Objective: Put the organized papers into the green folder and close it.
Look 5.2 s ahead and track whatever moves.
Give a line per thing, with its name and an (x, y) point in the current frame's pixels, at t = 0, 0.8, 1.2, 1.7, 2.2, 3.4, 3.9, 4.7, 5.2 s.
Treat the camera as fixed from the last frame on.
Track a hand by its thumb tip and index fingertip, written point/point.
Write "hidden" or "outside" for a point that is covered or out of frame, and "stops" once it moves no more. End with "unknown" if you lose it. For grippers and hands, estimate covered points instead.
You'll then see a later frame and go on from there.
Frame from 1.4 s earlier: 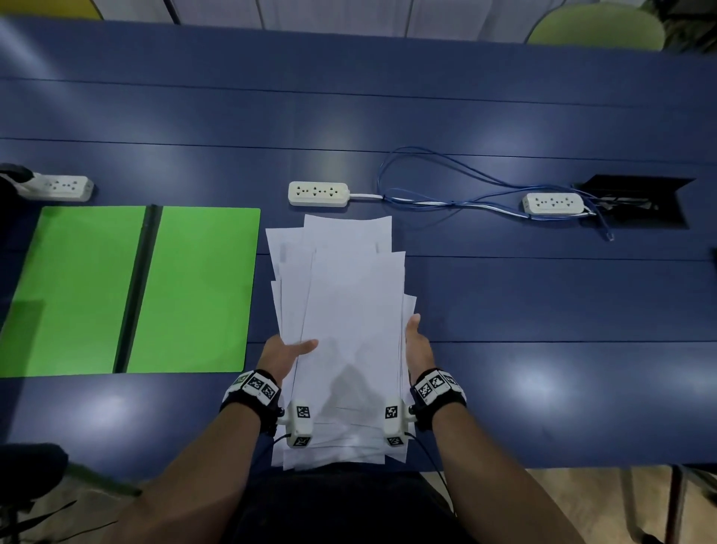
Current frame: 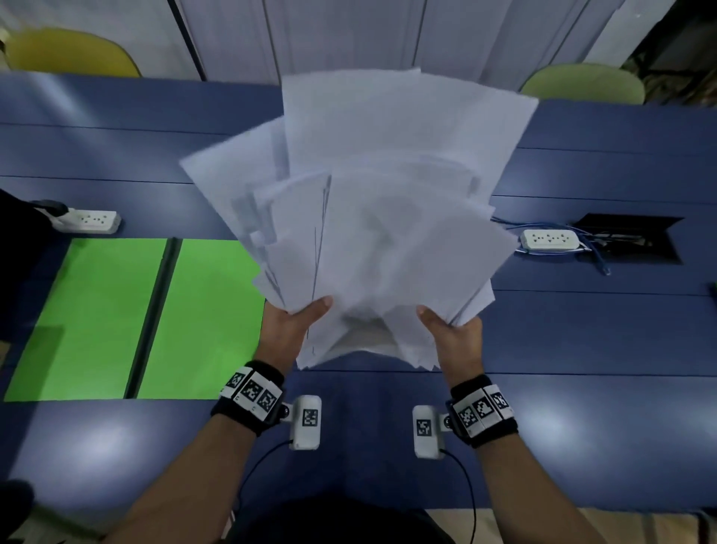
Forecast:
stack of white papers: (364, 230) (368, 270) (369, 278) (375, 257) (376, 255) (383, 259) (378, 270) (371, 278) (366, 272)
left hand: (326, 300)/(311, 274) (324, 313)/(322, 295) (327, 315)/(319, 288) (292, 265)/(311, 262) (286, 254)/(304, 284) (341, 299)/(332, 275) (338, 299)/(333, 272) (340, 303)/(332, 280) (333, 294)/(328, 278)
right hand: (421, 311)/(428, 295) (414, 318)/(420, 294) (420, 308)/(424, 283) (436, 281)/(436, 266) (436, 283)/(434, 268) (439, 277)/(438, 266) (469, 260)/(453, 256) (457, 249)/(438, 260) (410, 319)/(449, 274)

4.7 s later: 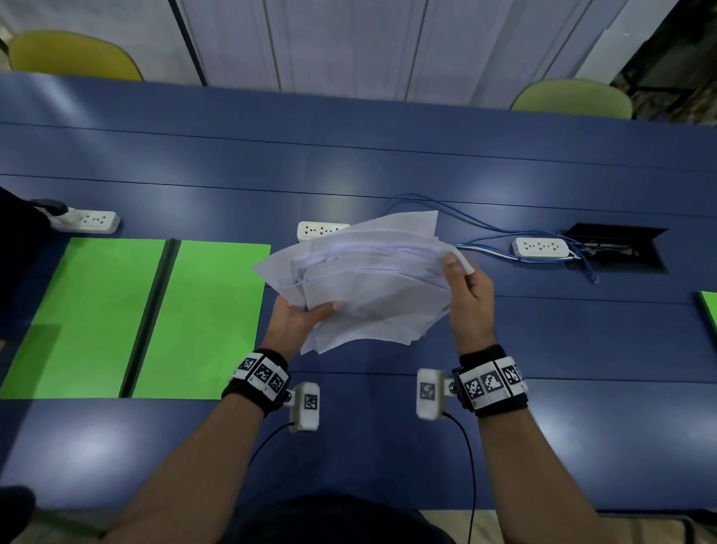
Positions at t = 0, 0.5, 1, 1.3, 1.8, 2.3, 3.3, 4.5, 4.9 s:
stack of white papers: (367, 280) (363, 275) (357, 273) (362, 277) (364, 285) (358, 282) (359, 293) (361, 295) (362, 299)
left hand: (337, 305)/(329, 282) (330, 296)/(325, 280) (335, 304)/(329, 280) (335, 303)/(327, 278) (336, 298)/(332, 269) (335, 297)/(329, 275) (337, 302)/(336, 282) (326, 291)/(324, 277) (330, 295)/(321, 280)
right hand: (450, 253)/(431, 264) (404, 321)/(443, 278) (397, 295)/(407, 277) (416, 275)/(419, 264) (447, 257)/(446, 254) (431, 246)/(427, 248) (415, 239)/(424, 241) (403, 296)/(418, 274) (396, 305)/(403, 286)

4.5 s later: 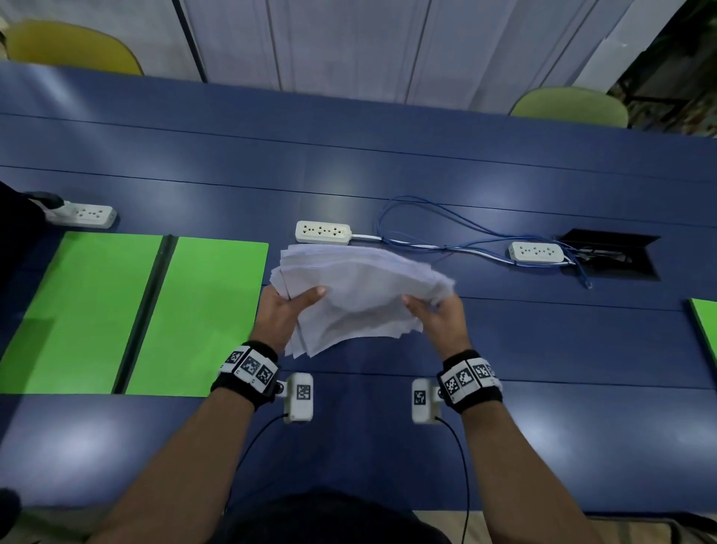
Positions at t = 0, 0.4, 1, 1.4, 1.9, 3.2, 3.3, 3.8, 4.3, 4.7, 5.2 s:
stack of white papers: (358, 295) (360, 300) (362, 299) (360, 300) (358, 300) (370, 301) (365, 294) (363, 297) (363, 324) (362, 308) (360, 317)
left hand: (325, 291)/(322, 277) (329, 295)/(319, 280) (310, 253)/(299, 258) (302, 244)/(295, 258) (293, 246)/(285, 250) (354, 267)/(362, 269) (344, 263)/(346, 260) (296, 303)/(295, 288) (306, 324)/(300, 314) (303, 317)/(299, 311) (303, 325)/(304, 312)
right hand: (400, 297)/(415, 276) (394, 306)/(401, 287) (400, 312)/(404, 293) (400, 315)/(401, 297) (401, 309)/(401, 296) (408, 301)/(413, 288) (419, 312)/(447, 292) (433, 323)/(433, 311) (414, 350)/(416, 336) (415, 341)/(416, 334) (426, 344)/(426, 346)

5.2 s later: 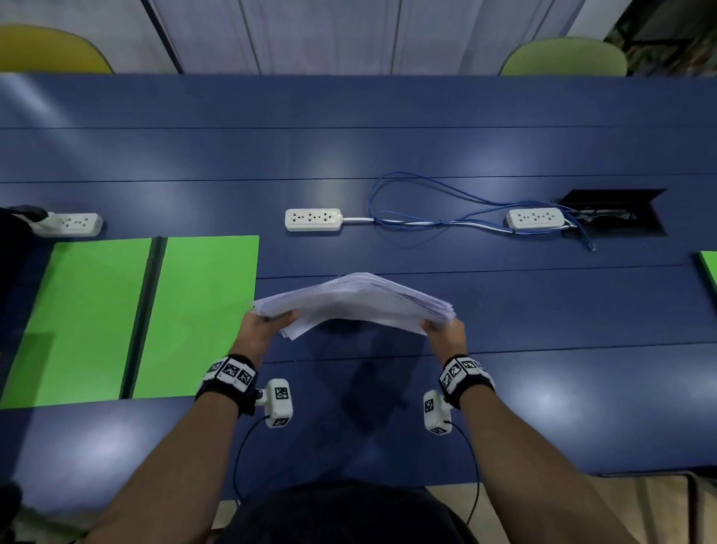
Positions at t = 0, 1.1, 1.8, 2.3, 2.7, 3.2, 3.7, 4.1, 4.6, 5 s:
left hand: (298, 316)/(298, 302) (301, 314)/(297, 301) (300, 312)/(297, 296) (294, 309)/(297, 305) (301, 326)/(289, 298) (293, 308)/(296, 297) (302, 309)/(301, 298) (309, 298)/(288, 282) (288, 273)/(289, 282) (295, 272)/(288, 286)
right hand: (426, 324)/(426, 325) (441, 273)/(444, 291) (444, 280)/(443, 284) (417, 315)/(426, 295) (412, 328)/(422, 286) (423, 306)/(424, 292) (423, 311)/(428, 305) (422, 311)/(427, 297) stops

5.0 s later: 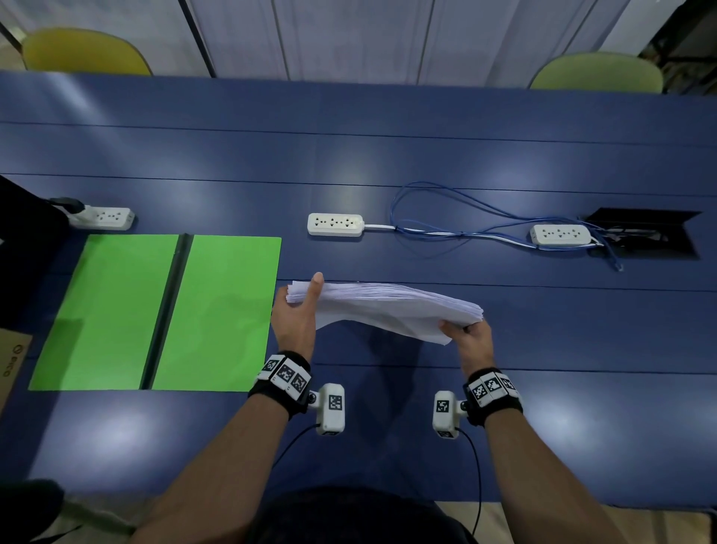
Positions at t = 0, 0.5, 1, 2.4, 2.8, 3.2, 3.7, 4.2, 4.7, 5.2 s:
stack of white papers: (384, 307) (384, 309) (384, 307) (385, 306) (379, 327) (384, 328) (382, 314) (387, 284) (392, 296) (395, 304)
left hand: (319, 276)/(309, 290) (320, 279)/(307, 291) (319, 279)/(304, 284) (327, 281)/(300, 270) (431, 341)/(408, 280) (434, 331)/(403, 288) (372, 301)/(381, 288) (356, 296)/(352, 285) (354, 299)/(350, 283) (364, 311)/(357, 283)
right hand: (440, 324)/(447, 308) (440, 324)/(445, 311) (439, 323)/(445, 306) (442, 319)/(445, 308) (445, 321)/(445, 312) (447, 322)/(445, 312) (441, 308)/(446, 294) (428, 297)/(430, 279) (435, 293)/(451, 277) (449, 299)/(460, 281)

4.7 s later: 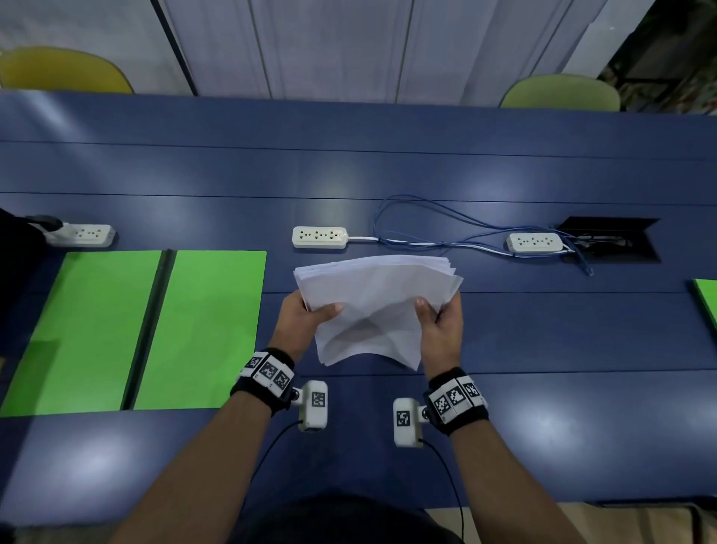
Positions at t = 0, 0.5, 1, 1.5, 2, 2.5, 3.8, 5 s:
left hand: (340, 309)/(336, 293) (350, 320)/(342, 293) (351, 331)/(345, 299) (354, 332)/(349, 302) (351, 325)/(347, 303) (342, 314)/(339, 298) (342, 328)/(333, 296) (329, 276)/(314, 261)
right hand: (418, 301)/(432, 285) (431, 306)/(441, 288) (434, 309)/(456, 281) (435, 286)/(454, 272) (455, 280)/(453, 264) (406, 314)/(413, 292) (402, 325)/(406, 305) (415, 318)/(417, 300)

